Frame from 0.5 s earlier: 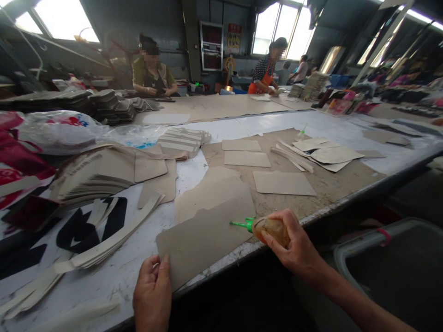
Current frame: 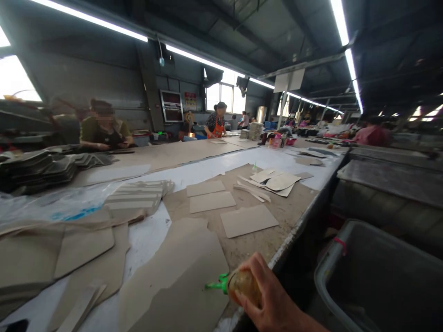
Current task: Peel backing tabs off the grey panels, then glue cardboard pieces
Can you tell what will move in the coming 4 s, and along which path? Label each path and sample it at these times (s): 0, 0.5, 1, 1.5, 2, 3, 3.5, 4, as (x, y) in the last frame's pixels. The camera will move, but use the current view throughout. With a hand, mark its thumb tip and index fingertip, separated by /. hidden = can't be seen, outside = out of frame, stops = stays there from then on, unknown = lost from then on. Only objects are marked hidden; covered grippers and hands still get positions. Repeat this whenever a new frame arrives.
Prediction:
glue bottle with green nozzle: (244, 288) (234, 299) outside outside (190, 330) outside outside outside
right hand: (245, 294)/(241, 277) (231, 295)/(237, 279) outside outside outside/(186, 315) outside outside outside

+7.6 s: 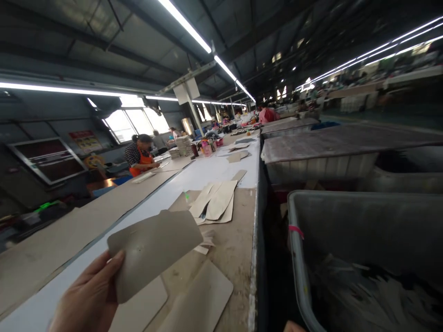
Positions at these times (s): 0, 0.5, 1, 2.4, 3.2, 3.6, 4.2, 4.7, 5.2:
grey cardboard panel: (156, 249) (205, 235) stops
grey cardboard panel: (201, 302) (201, 302) (201, 302) hidden hidden outside outside outside hidden

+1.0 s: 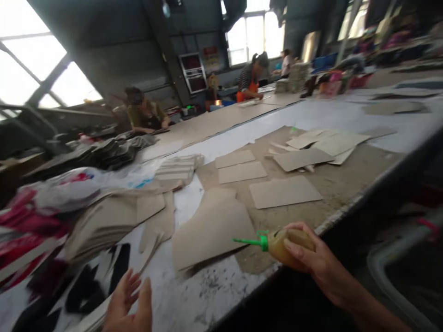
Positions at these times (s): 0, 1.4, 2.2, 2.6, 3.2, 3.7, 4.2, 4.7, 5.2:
glue bottle with green nozzle: (288, 247) (278, 256) (236, 328) outside outside outside outside (241, 320) (290, 304)
grey cardboard panel: (213, 232) (203, 243) (218, 307) (218, 306) (219, 308) (219, 307) (218, 309) (221, 311) (211, 329)
left hand: (142, 289)/(125, 284) (166, 264)/(169, 276) outside/(193, 324) outside/(193, 326) outside/(192, 326) outside/(192, 325) outside/(192, 326) outside/(190, 327) outside
right hand: (287, 242)/(287, 235) (273, 253)/(280, 236) outside/(234, 305) outside/(226, 319) outside outside/(217, 325) outside (239, 325)/(242, 296) (286, 308)/(288, 284)

